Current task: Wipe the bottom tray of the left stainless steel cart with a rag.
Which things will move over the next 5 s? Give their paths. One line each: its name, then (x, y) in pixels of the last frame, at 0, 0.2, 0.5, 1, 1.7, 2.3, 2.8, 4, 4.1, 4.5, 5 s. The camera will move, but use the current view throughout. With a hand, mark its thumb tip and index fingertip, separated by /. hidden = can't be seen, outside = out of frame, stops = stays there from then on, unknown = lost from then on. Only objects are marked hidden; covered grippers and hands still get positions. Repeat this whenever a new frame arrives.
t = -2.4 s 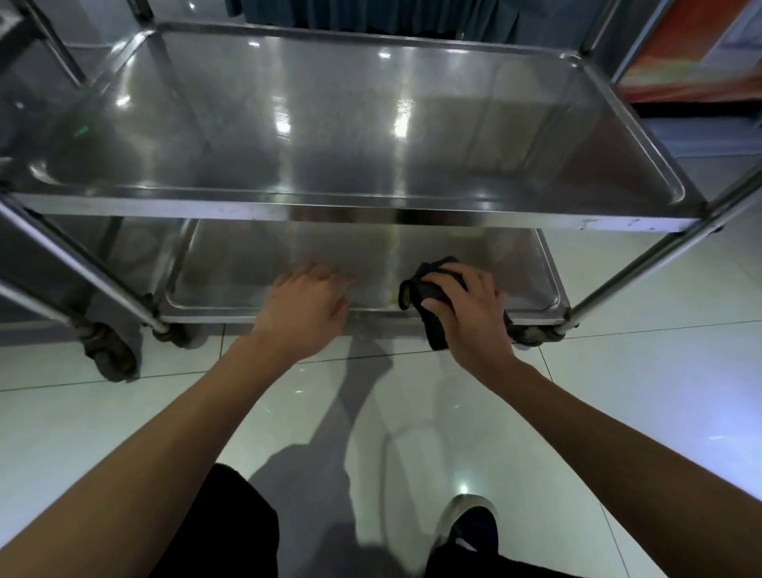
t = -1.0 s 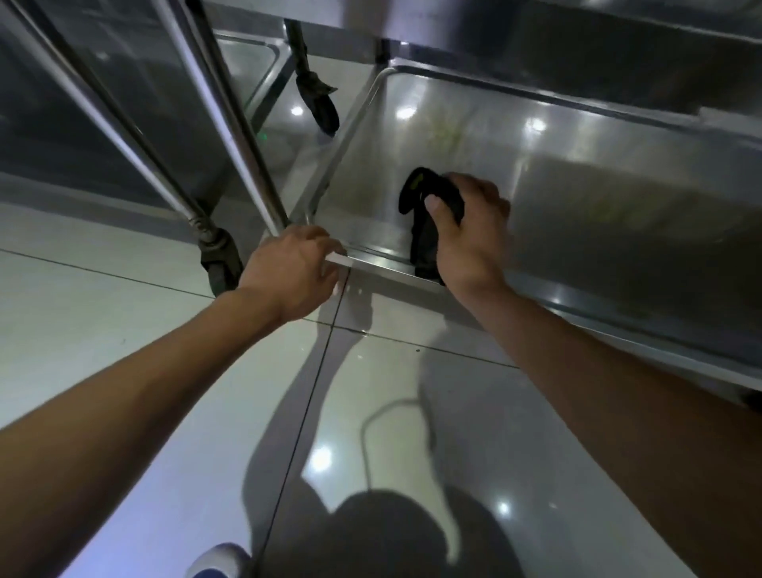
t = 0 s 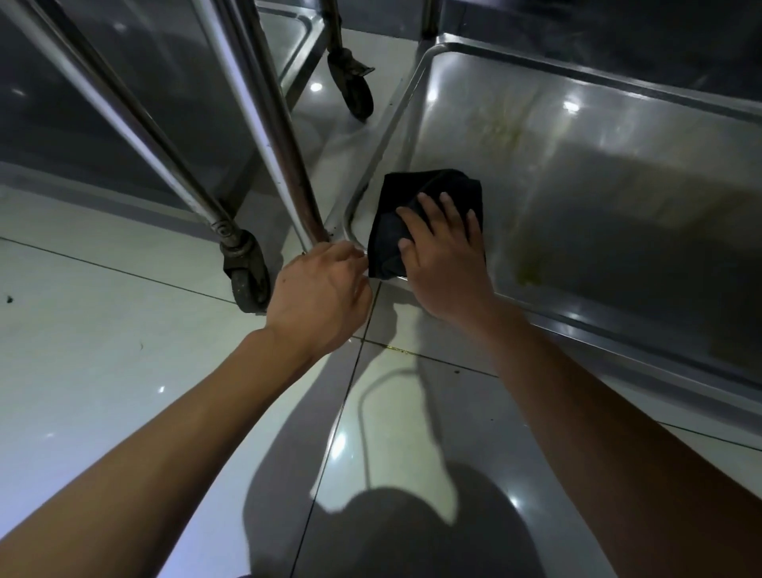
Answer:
black rag: (424, 222) (403, 215) (382, 206) (476, 236) (719, 312) (538, 243) (437, 216) (463, 187) (447, 178) (426, 168) (612, 211)
left hand: (362, 274)/(360, 275) (354, 275)/(346, 287) (358, 281)/(348, 284) (415, 280)/(411, 263) (504, 291)/(483, 297) (421, 265)/(417, 267) (389, 260)/(381, 262) (417, 253)/(395, 252) (414, 254)/(393, 256) (417, 256)/(402, 253) (535, 260)/(533, 239)
right hand: (409, 240)/(407, 208) (390, 231)/(382, 202) (371, 226)/(350, 201) (461, 256)/(446, 228) (704, 325)/(693, 289) (517, 257)/(502, 223) (424, 240)/(409, 213) (441, 196)/(432, 171) (424, 184)/(416, 161) (407, 169)/(395, 149) (593, 215)/(583, 189)

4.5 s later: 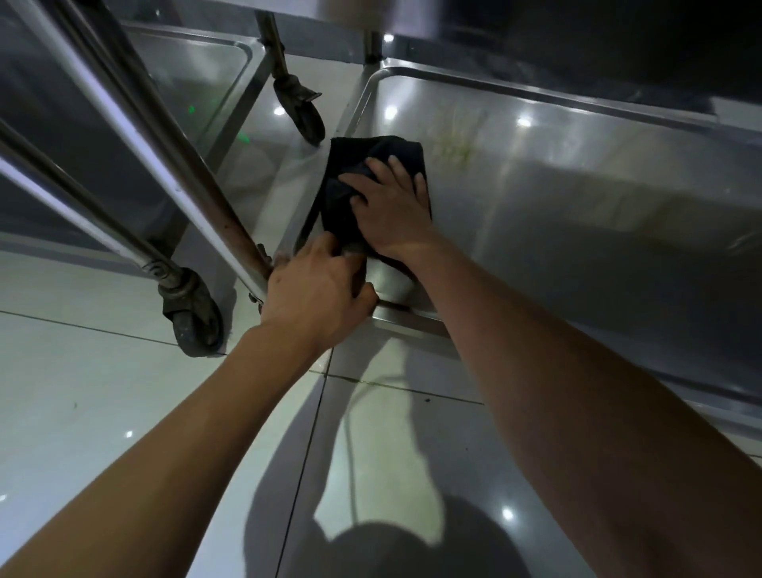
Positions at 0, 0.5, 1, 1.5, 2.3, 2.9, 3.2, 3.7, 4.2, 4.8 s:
black rag: (375, 192) (563, 225) (634, 241) (471, 200) (610, 251) outside outside outside (721, 316) outside
left hand: (369, 286)/(354, 283) (491, 281)/(488, 259) (498, 296)/(485, 274) (449, 295)/(437, 277) (601, 327)/(579, 311) (750, 348)/(725, 335) (749, 338)/(728, 324) (708, 330)/(689, 319) (665, 344)/(648, 328) (676, 341)/(660, 328)
right hand: (355, 194)/(343, 174) (545, 230)/(534, 204) (616, 244)/(606, 215) (451, 203)/(439, 181) (596, 257)/(579, 227) outside outside outside (707, 332)/(686, 298) outside

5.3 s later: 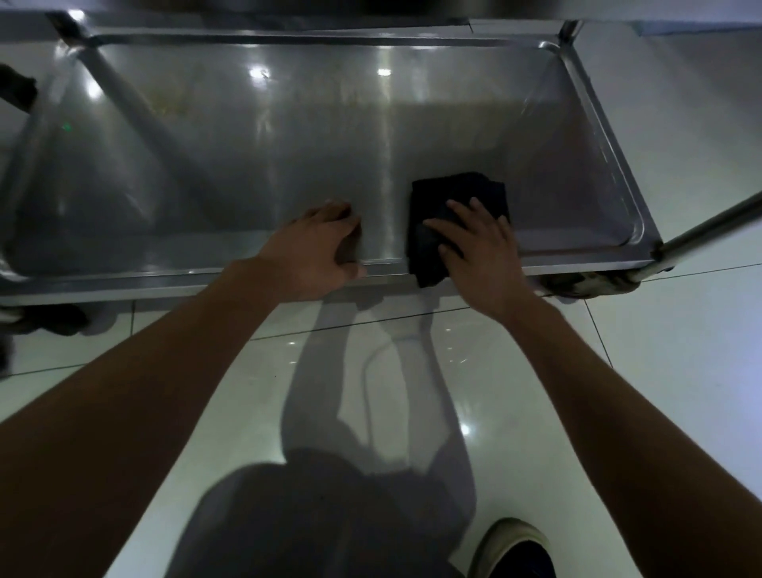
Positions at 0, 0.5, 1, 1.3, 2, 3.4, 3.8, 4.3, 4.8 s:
black rag: (457, 224) (425, 238) (574, 226) (611, 214) (585, 206) (430, 150) (581, 154) (580, 226) (482, 249)
left hand: (362, 270)/(357, 212) (347, 280)/(355, 198) (465, 235)/(463, 211) (484, 227)/(478, 213) (473, 232)/(474, 213) (420, 217)/(387, 187) (441, 230)/(416, 192) (442, 235)/(411, 204) (405, 250)/(395, 226)
right hand: (444, 246)/(432, 220) (420, 261)/(407, 250) (571, 244)/(555, 228) (598, 225)/(590, 199) (575, 221)/(563, 195) (413, 162)/(399, 139) (568, 159)/(564, 141) (546, 238)/(559, 217) (463, 271)/(466, 243)

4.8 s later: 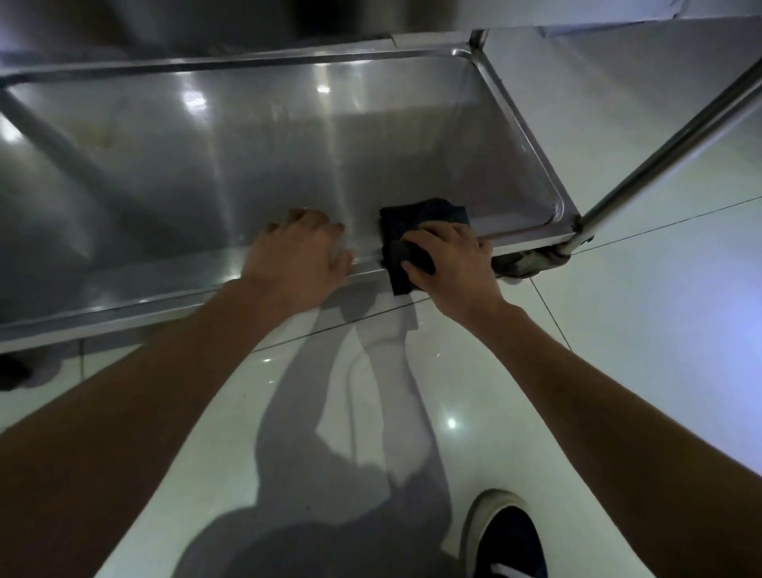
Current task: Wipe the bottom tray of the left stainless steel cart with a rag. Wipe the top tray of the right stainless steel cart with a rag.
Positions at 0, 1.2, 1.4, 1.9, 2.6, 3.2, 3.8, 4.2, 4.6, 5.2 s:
black rag: (423, 241) hidden hidden hidden hidden hidden hidden hidden outside hidden

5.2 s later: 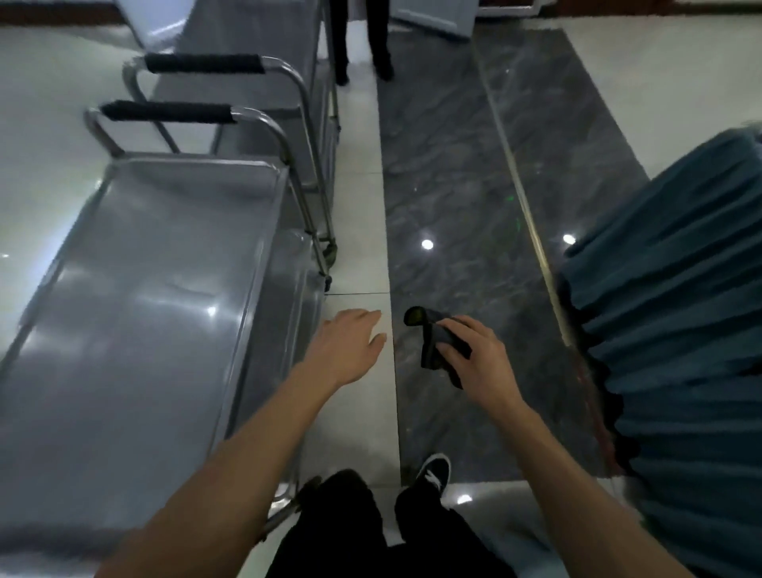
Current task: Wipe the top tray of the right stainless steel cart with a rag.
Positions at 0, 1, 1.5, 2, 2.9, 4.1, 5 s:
black rag: (439, 342) (359, 276) (368, 366) (342, 431) (285, 440) (274, 481) (281, 440)
left hand: (382, 332)/(377, 312) (342, 317)/(321, 321) (376, 423)/(359, 429) (341, 464)/(326, 468) (298, 471)/(294, 472) (310, 485)/(302, 486) (301, 464)/(294, 467)
right hand: (443, 348)/(441, 325) (364, 275)/(349, 272) (372, 365)/(357, 367) (340, 431)/(330, 435) (294, 450)/(281, 451) (283, 486)/(271, 497) (289, 449)/(276, 454)

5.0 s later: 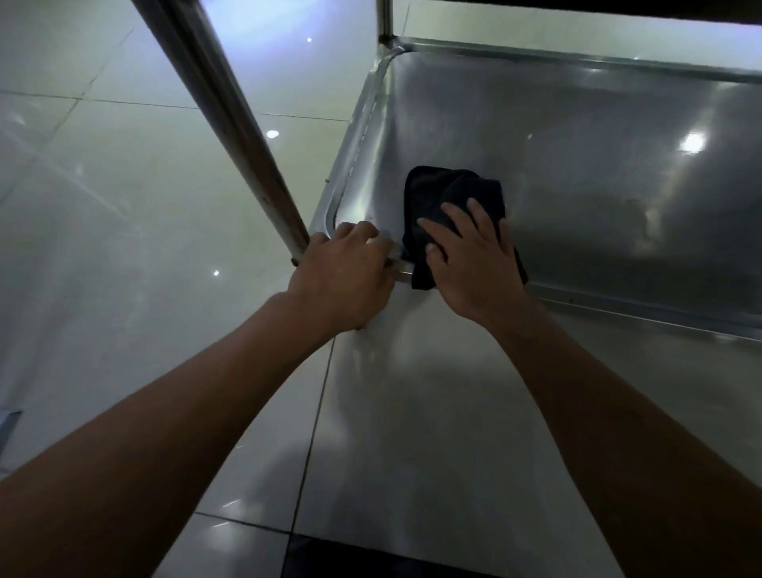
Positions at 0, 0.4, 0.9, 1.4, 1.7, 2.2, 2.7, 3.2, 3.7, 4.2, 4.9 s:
black rag: (457, 225) (561, 248) (618, 258) (511, 220) (434, 202) (395, 195) (357, 183) (393, 170) (497, 200) (642, 236) (435, 158)
left hand: (391, 265)/(387, 252) (458, 268)/(453, 263) (423, 258)/(413, 255) (399, 260)/(381, 264) (368, 280)/(364, 251) (357, 284)/(355, 260) (361, 277)/(357, 245) (363, 277)/(358, 254) (423, 241)/(412, 245) (447, 237)/(442, 228) (419, 239)/(415, 226)
right hand: (434, 244)/(426, 218) (532, 266)/(527, 237) (585, 273)/(583, 241) (479, 236)/(478, 207) (406, 214)/(404, 190) (370, 207)/(363, 187) (335, 193)/(325, 178) (373, 174)/(366, 156) (472, 215)/(468, 197) (617, 245)/(617, 220) (410, 169)/(402, 149)

